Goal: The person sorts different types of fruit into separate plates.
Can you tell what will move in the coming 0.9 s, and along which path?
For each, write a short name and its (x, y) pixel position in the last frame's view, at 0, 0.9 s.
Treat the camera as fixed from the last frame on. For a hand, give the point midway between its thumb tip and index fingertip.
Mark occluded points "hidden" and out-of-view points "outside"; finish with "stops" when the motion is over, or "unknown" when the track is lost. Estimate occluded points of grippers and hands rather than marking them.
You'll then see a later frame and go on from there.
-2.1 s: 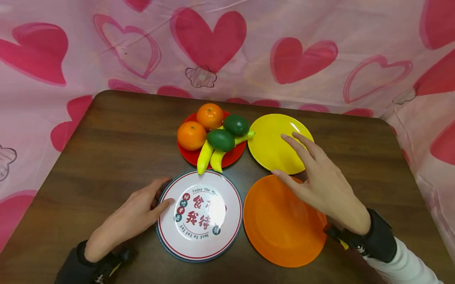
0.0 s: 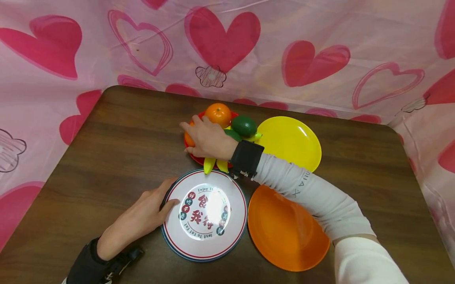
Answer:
orange: (195, 136) (188, 145)
right hand: (178, 138) (171, 147)

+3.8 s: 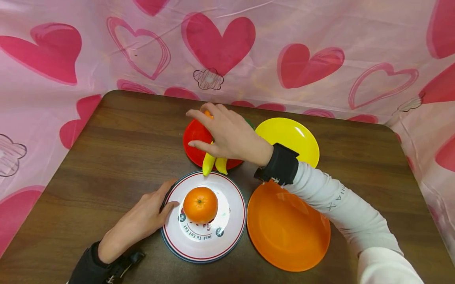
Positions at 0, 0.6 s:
right hand: (185, 129) (190, 106)

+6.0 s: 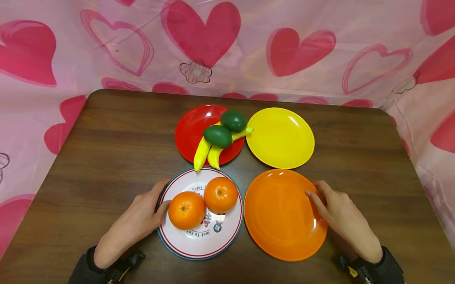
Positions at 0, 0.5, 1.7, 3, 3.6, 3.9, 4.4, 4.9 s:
green lime: (218, 136) (218, 136) (218, 136) (222, 137) (223, 139) (224, 141) (245, 146) (286, 190)
left hand: (167, 194) (167, 194) (167, 195) (229, 140) (229, 144) (230, 145) (254, 152) (290, 201)

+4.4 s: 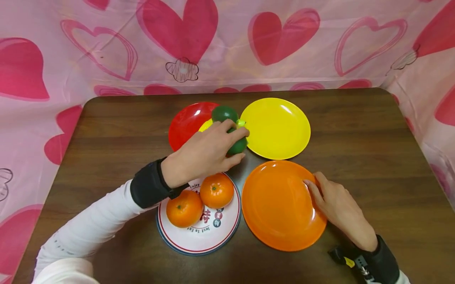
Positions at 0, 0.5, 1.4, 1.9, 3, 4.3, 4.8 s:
green lime: (235, 143) (278, 184) (281, 207) (270, 218) stops
green lime: (225, 115) (225, 115) (225, 115) (225, 115) (227, 118) (230, 117) (252, 133)
left hand: (244, 148) (283, 194) (285, 218) (290, 212) (238, 120) (237, 122) (259, 140)

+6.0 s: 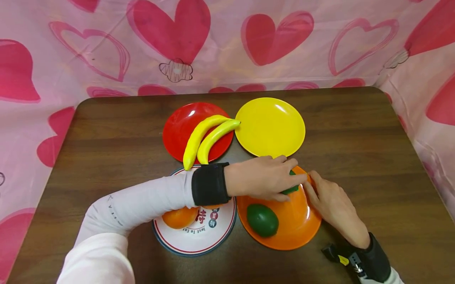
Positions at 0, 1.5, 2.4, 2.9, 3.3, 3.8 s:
green lime: (287, 182) (284, 192) (278, 191) stops
left hand: (293, 193) (292, 198) (239, 182) (229, 185) (220, 176) (200, 132)
right hand: (303, 184) (303, 184) (305, 181) (308, 150) (299, 118) (292, 116)

